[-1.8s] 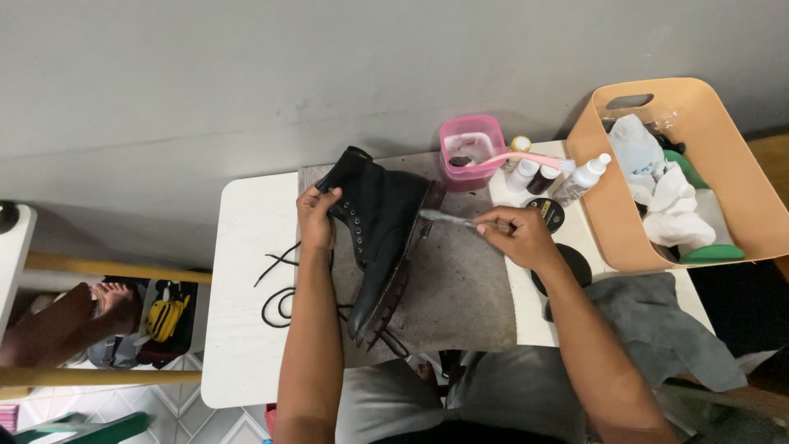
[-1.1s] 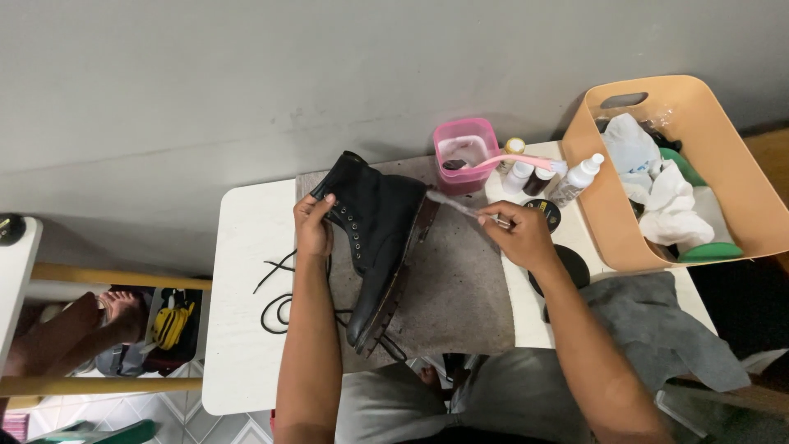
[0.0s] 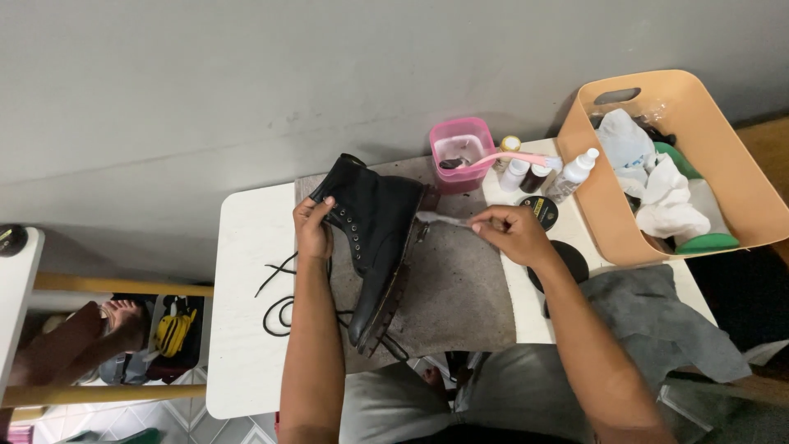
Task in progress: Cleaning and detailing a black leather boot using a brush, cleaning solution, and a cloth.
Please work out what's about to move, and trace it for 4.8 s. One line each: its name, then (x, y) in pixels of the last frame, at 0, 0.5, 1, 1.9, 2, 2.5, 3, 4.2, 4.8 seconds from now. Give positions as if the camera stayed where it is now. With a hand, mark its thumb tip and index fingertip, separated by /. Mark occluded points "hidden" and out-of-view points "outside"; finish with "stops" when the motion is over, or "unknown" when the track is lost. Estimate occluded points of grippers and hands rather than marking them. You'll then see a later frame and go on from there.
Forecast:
clear toothbrush: (456, 222) (463, 205) (458, 223) (461, 210) (461, 213) (458, 216) (463, 207) (456, 216) (457, 214)

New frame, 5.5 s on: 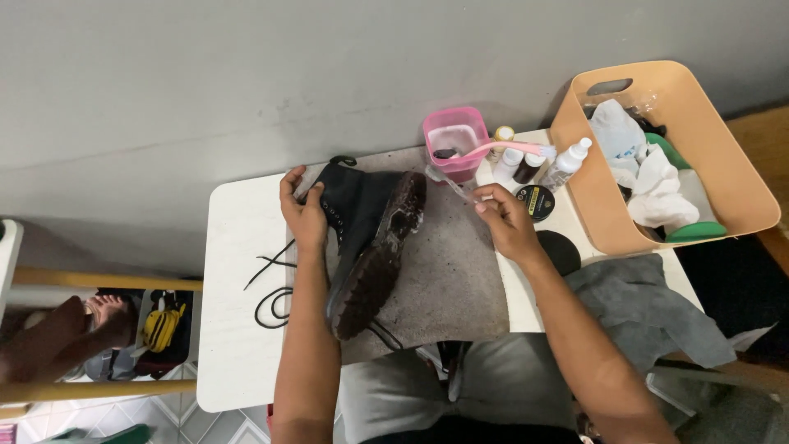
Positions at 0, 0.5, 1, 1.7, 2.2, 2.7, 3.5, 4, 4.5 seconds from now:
clear toothbrush: (459, 190) (458, 145) (478, 159) (447, 193) (437, 206) (444, 195) (439, 201) (436, 212) (443, 196)
left hand: (318, 184)/(301, 167) (313, 183)/(306, 171) (335, 183)/(327, 170) (337, 186)/(330, 173) stops
right hand: (477, 203)/(469, 198) (470, 157)/(472, 162) (495, 173)/(491, 157) (459, 207)/(450, 196) (456, 210)/(446, 201) (459, 207)/(450, 197) (457, 212)/(448, 201) stops

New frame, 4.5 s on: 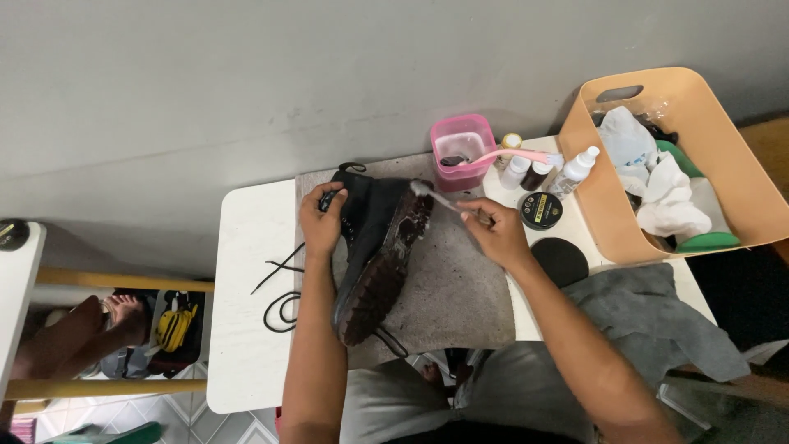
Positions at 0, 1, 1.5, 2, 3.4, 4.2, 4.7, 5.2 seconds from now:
black leather boot: (374, 242) (380, 236) (382, 237) (388, 234) (378, 232) stops
clear toothbrush: (449, 203) (493, 168) (480, 165) (476, 157) stops
clear spray bottle with white nozzle: (574, 173) (574, 173) (574, 173) (575, 171) (465, 250) (469, 213) (571, 220) (570, 165)
left hand: (343, 190)/(340, 183) (330, 202)/(315, 172) (331, 199)/(310, 168) (361, 202)/(352, 185) (349, 203)/(357, 191) (361, 203)/(356, 184) stops
right hand: (462, 222)/(454, 213) (502, 187)/(503, 173) (491, 179)/(496, 163) (552, 177)/(602, 150) (462, 232)/(461, 204) (458, 208)/(451, 177) (572, 210)/(592, 181) (570, 163)/(584, 144)

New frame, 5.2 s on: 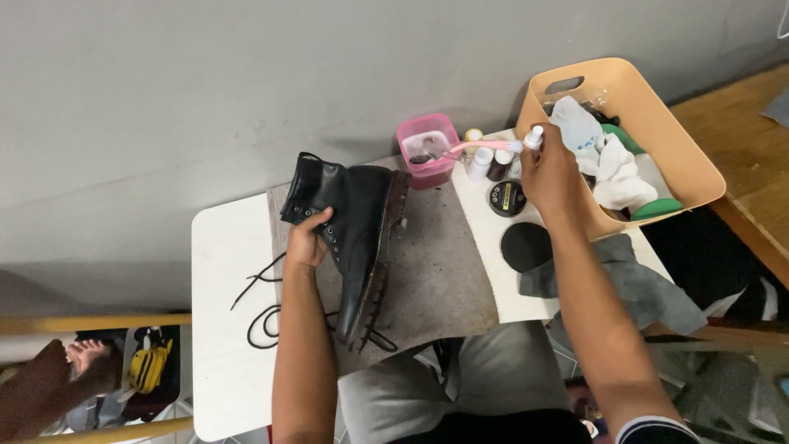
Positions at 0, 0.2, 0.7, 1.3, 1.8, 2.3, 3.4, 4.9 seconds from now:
clear toothbrush: (441, 152) (441, 152) (439, 150) (441, 151) (444, 165) (444, 182) (432, 196) (433, 195)
right hand: (527, 149)/(538, 130) (525, 156)/(560, 120) (445, 162)/(438, 151) (453, 155)/(445, 151) (466, 182)/(462, 169) (466, 186)/(458, 184) (452, 207)/(445, 206) (454, 206)/(449, 204)

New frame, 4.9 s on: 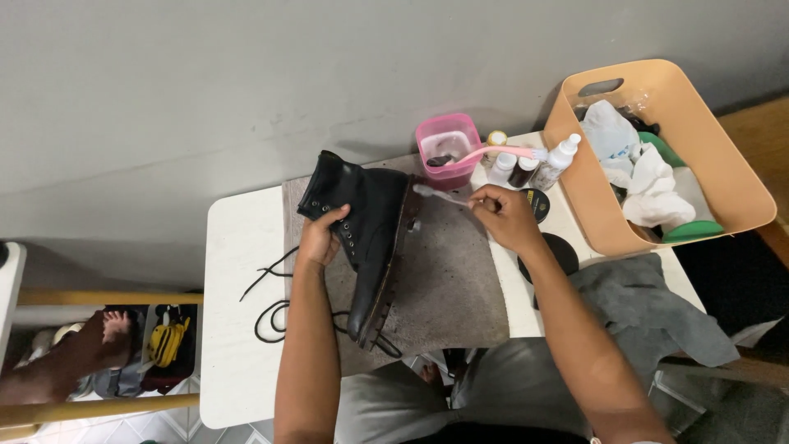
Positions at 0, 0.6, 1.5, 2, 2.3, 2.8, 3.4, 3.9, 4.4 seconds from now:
clear toothbrush: (452, 199) (448, 209) (438, 235) (445, 209) (448, 213) (449, 198) (446, 214) (447, 213) (448, 192)
right hand: (473, 211)/(468, 209) (470, 212)/(465, 209) (456, 231)/(452, 233) (462, 222)/(458, 223) (468, 212)/(464, 214) (468, 210)/(464, 213) (468, 215)/(464, 218) (470, 214)/(467, 217) (466, 205)/(465, 208)

